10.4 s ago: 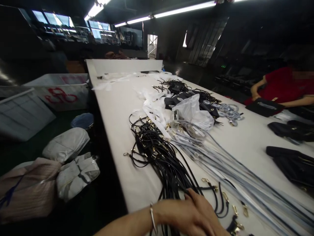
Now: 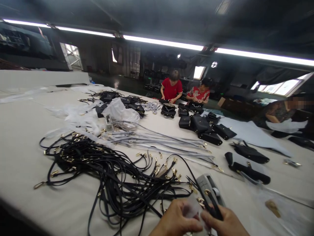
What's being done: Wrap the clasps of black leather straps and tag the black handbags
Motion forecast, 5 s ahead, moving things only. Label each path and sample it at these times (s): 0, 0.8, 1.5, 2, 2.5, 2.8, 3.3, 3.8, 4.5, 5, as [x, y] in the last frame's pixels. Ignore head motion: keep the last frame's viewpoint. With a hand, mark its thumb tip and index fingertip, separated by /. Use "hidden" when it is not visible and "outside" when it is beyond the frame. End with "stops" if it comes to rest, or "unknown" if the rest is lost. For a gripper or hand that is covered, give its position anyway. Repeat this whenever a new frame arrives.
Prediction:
black leather strap with gold clasps: [212, 203] [252, 225] outside outside outside outside outside outside outside [195, 232]
translucent white wrapping sleeve: [192, 210] outside outside outside outside outside outside outside outside outside
left hand: [201, 229]/[200, 220] [197, 217]/[192, 224] outside [180, 234]/outside outside/[183, 234] outside outside outside outside unknown
right hand: [200, 209]/[203, 218] [231, 200]/[233, 217] [214, 231]/outside [209, 225]/outside [204, 227]/outside [203, 230]/outside [195, 235]/outside [202, 224]/outside outside outside/[202, 229]

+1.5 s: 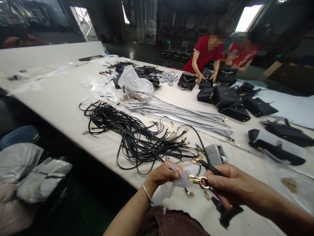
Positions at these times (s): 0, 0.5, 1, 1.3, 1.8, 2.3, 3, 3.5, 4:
black leather strap with gold clasps: [218, 190] [216, 190] [211, 191] [209, 192] [206, 191] [203, 198] [155, 203] [189, 176] [223, 169]
translucent white wrapping sleeve: [177, 178] [173, 179] [170, 178] [168, 180] [166, 181] [153, 187] [124, 192] [153, 181] [173, 173]
left hand: [180, 177]/[179, 179] [175, 174]/[178, 177] [177, 177]/[179, 176] [173, 178]/[174, 178] [175, 185]/[177, 182] [167, 181]/[166, 181] [136, 170]/[135, 170] unknown
right hand: [205, 178]/[210, 193] [201, 173]/[211, 190] [197, 174]/[210, 193] [195, 175]/[205, 192] [187, 178]/[196, 191] [196, 172]/[204, 193] [156, 191]/[151, 204] [200, 182]/[196, 176] [250, 183]/[247, 181]

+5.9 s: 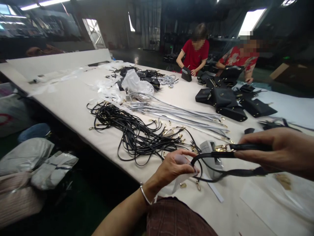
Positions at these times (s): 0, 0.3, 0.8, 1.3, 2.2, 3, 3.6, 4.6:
black leather strap with gold clasps: [235, 156] [219, 165] [205, 168] [196, 174] [214, 191] [240, 205] [243, 222] outside
translucent white wrapping sleeve: [177, 172] [180, 170] [176, 171] [180, 170] [180, 176] [206, 198] outside outside
left hand: [198, 170]/[195, 158] [196, 162]/[197, 158] [187, 162]/[190, 163] [188, 177]/[183, 175] [186, 179]/[186, 178] [208, 195]/[210, 193] [229, 227]/[222, 226] outside

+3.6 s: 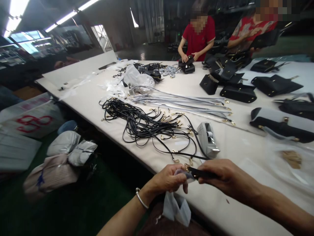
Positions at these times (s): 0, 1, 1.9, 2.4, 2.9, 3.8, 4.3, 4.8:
black leather strap with gold clasps: [204, 174] [176, 207] [211, 217] [223, 187] [209, 176] [180, 163] [184, 170] [169, 182]
translucent white wrapping sleeve: [178, 193] [169, 217] [197, 225] [219, 212] [200, 196] [169, 187] [178, 200] [161, 210]
translucent white wrapping sleeve: hidden hidden hidden hidden [188, 173] [167, 164] [155, 167] [153, 177]
left hand: [189, 175]/[189, 179] [169, 226]/[176, 224] [187, 200]/[196, 184] [221, 202]/[219, 202] [204, 187]/[197, 164] [173, 170]/[173, 171] [150, 165]/[163, 169] [148, 173]/[158, 179]
right hand: [197, 180]/[198, 180] [173, 215]/[176, 219] [203, 182]/[200, 185] [212, 167]/[207, 172] [207, 167]/[203, 167] [172, 163]/[182, 169] [183, 169]/[189, 171] [156, 184]/[176, 201]

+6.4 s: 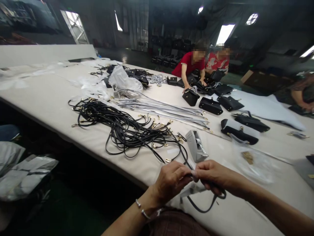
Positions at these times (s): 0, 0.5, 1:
black leather strap with gold clasps: [209, 190] [204, 185] [209, 178]
translucent white wrapping sleeve: [192, 189] [192, 191] [194, 175]
translucent white wrapping sleeve: [189, 175] [179, 180] [184, 161]
left hand: [192, 180]/[194, 176] [191, 167]/[185, 170] [199, 180]/[198, 171]
right hand: [190, 172]/[198, 181] [189, 167]/[195, 179] [196, 158]/[195, 164]

